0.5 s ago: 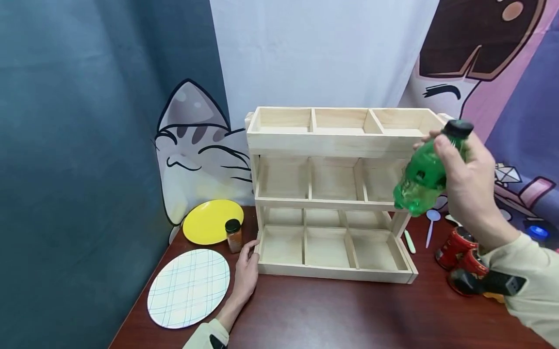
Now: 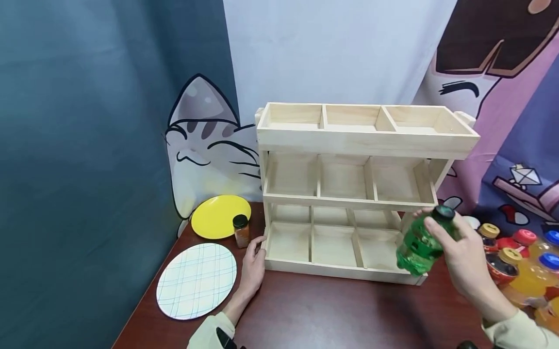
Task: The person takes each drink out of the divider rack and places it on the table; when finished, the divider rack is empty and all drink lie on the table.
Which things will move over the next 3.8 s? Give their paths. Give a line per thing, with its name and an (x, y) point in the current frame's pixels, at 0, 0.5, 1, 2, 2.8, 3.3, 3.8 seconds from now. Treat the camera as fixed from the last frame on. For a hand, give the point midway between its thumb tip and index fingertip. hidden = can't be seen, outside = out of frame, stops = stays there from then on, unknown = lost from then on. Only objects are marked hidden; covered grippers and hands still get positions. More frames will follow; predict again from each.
green plastic soda bottle with black cap: (425, 241) (438, 278) (441, 289) (479, 295) (522, 301) hidden hidden
right hand: (426, 217) (440, 260) (447, 268) (494, 278) (552, 285) unknown

